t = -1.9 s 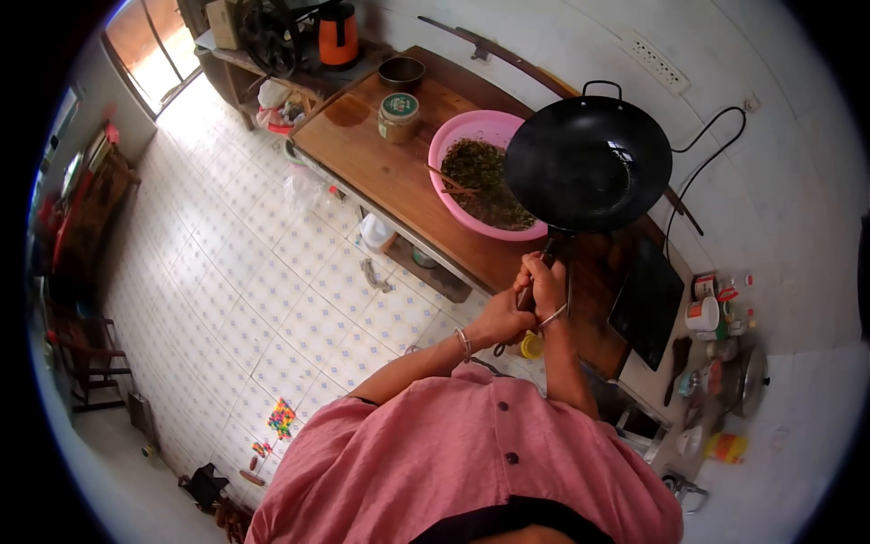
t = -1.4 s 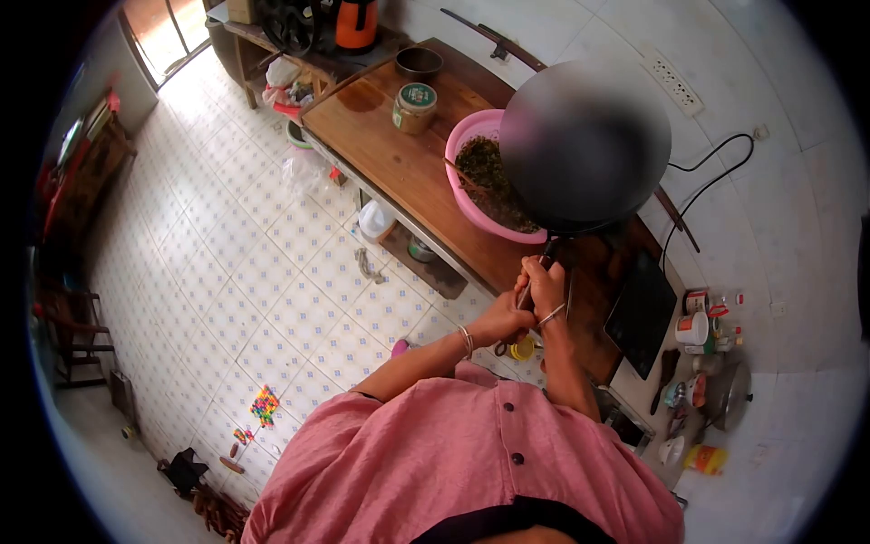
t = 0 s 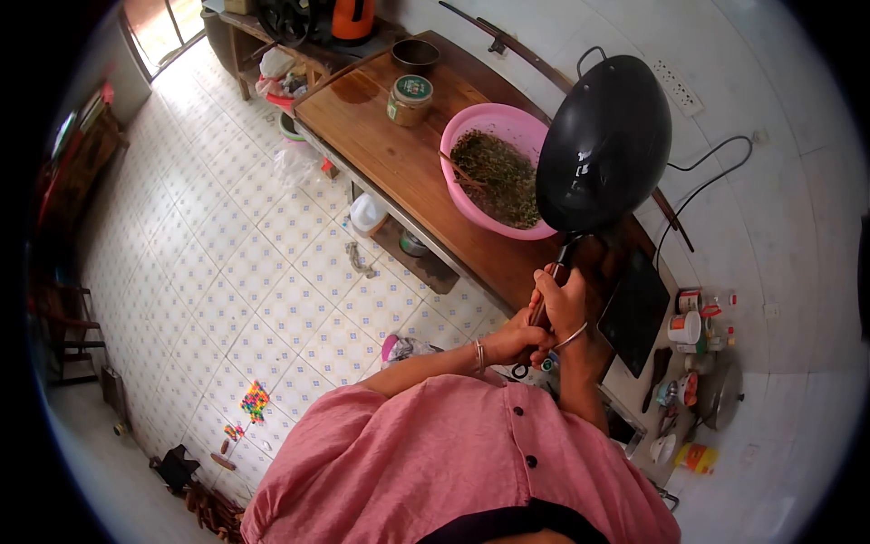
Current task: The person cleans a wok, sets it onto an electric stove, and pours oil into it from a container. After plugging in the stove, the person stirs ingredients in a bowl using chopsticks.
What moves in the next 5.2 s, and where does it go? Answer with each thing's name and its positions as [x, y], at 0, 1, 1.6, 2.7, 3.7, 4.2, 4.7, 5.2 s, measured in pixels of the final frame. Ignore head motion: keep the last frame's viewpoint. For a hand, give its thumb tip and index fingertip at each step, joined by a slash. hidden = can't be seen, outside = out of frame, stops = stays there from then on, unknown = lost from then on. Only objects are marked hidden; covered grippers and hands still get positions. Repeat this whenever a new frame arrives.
black wok with wooden handle: [602, 150] [578, 105] [581, 121] [581, 129] [585, 127] [617, 147] [622, 141] [614, 133]
pair of wooden chopsticks: [462, 171] [462, 171] [462, 171] [462, 171] [462, 171] [462, 171] [467, 177] [495, 175]
left hand: [551, 341]/[556, 328] [561, 321]/[568, 308] [558, 334]/[566, 319] [560, 330]/[564, 318] [562, 326]/[564, 312] [583, 332]/[573, 331] [482, 183]/[477, 180] [485, 174]/[480, 176]
right hand: [541, 270]/[548, 272] [543, 248]/[554, 250] [544, 263]/[554, 266] [545, 260]/[555, 267] [550, 252]/[558, 252] [579, 263]/[583, 263] [598, 257]/[599, 255] [589, 241]/[590, 241]

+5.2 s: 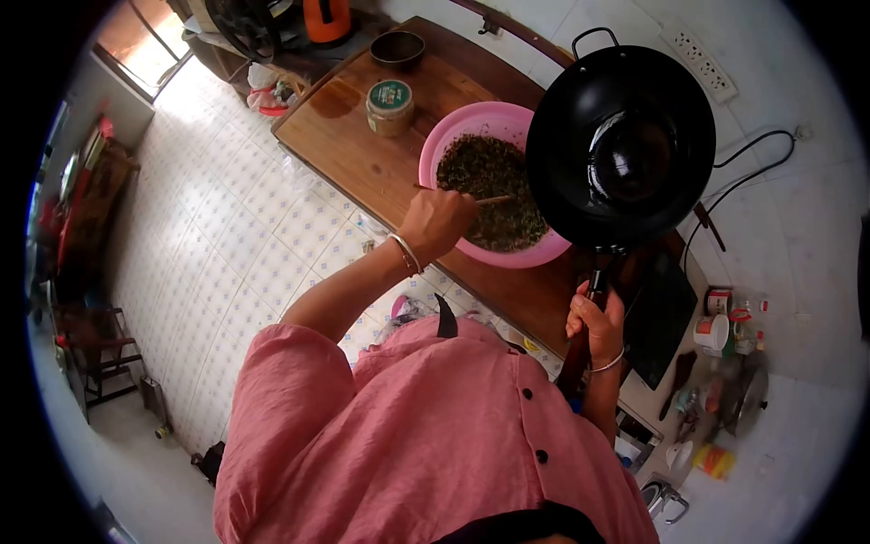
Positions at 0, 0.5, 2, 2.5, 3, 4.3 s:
black wok with wooden handle: [620, 150] [584, 142] [613, 184] [625, 173] [587, 170] [575, 195]
pair of wooden chopsticks: [478, 201] [481, 203] [464, 185] [454, 196] [435, 204] [461, 176]
left hand: [459, 212]/[455, 213] [462, 213]/[460, 213] [441, 176]/[441, 174] [428, 189]/[421, 186] [425, 151]/[417, 149] [457, 136]/[449, 133]
right hand: [578, 297]/[583, 291] [557, 293]/[562, 287] [605, 352]/[605, 339] [669, 354]/[657, 339] [647, 345]/[635, 331] [603, 348]/[593, 334]

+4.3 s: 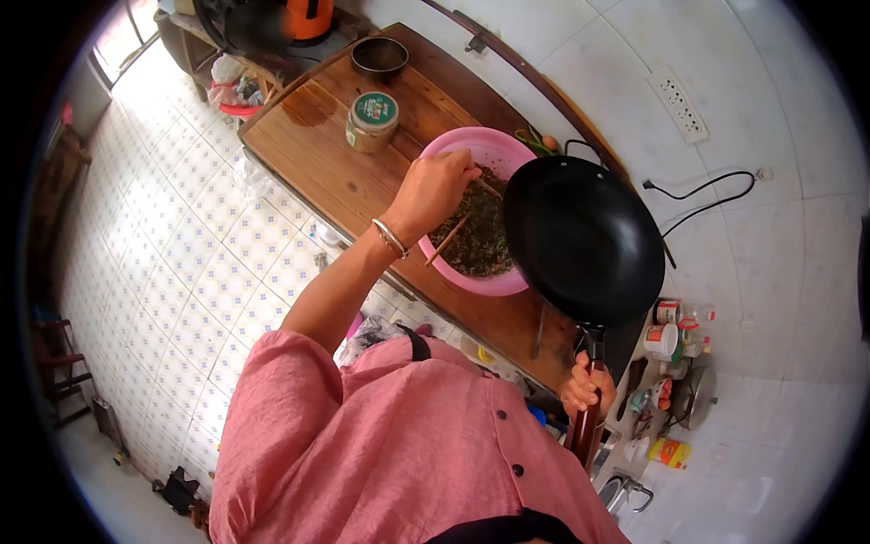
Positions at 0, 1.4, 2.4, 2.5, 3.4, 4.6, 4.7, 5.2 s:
black wok with wooden handle: [585, 243] [652, 324] [644, 323] stops
pair of wooden chopsticks: [465, 211] [516, 215] [498, 228] [492, 233] [483, 223] [507, 204] [499, 198] [525, 187]
left hand: [475, 174]/[466, 170] [494, 193]/[488, 194] [470, 242]/[465, 238] [467, 246]/[462, 239] [457, 239]/[452, 237] [434, 143]/[432, 142] [437, 141]/[434, 140] [440, 139]/[438, 138]
right hand: [596, 370]/[586, 359] [624, 399]/[622, 390] [629, 370]/[628, 364] [626, 370]/[625, 363] [540, 264]/[542, 248] [510, 195]/[506, 195] [494, 190]/[490, 190] [529, 186]/[527, 186]

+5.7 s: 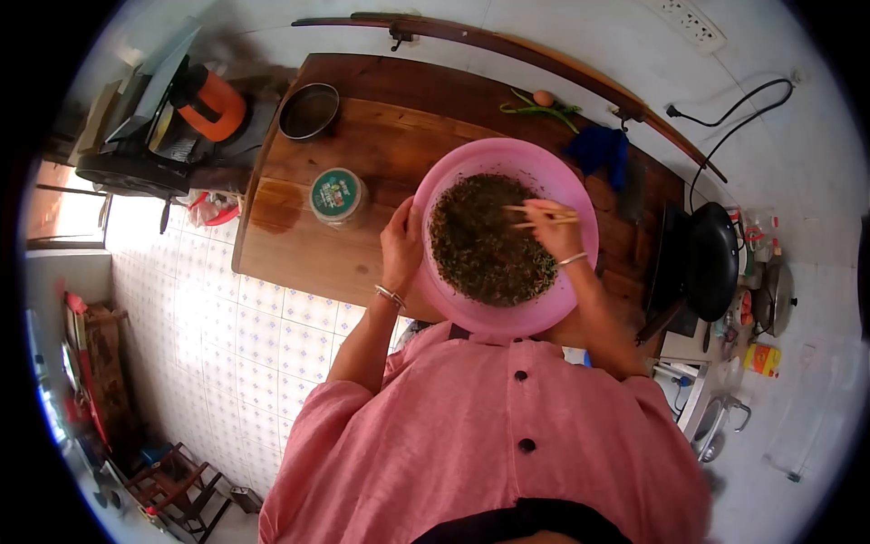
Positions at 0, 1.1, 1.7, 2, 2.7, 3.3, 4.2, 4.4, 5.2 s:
pink plastic bowl of chopped greens: [504, 237] [518, 243] [520, 243] [523, 244] stops
pair of wooden chopsticks: [541, 216] [533, 295] [552, 285] [530, 239] [525, 300] [584, 274] [562, 274] [578, 220] [573, 218]
left hand: [416, 208]/[414, 199] [434, 246]/[431, 236] [437, 240]/[435, 228] [442, 249]/[441, 241] [441, 232]/[437, 219] stops
right hand: [529, 207]/[526, 205] [518, 281]/[515, 280] [537, 275]/[533, 275] [519, 229]/[514, 229] [505, 286]/[503, 283] [575, 260]/[570, 259] [547, 265]/[544, 261] [574, 210]/[570, 209] [563, 205]/[559, 210]

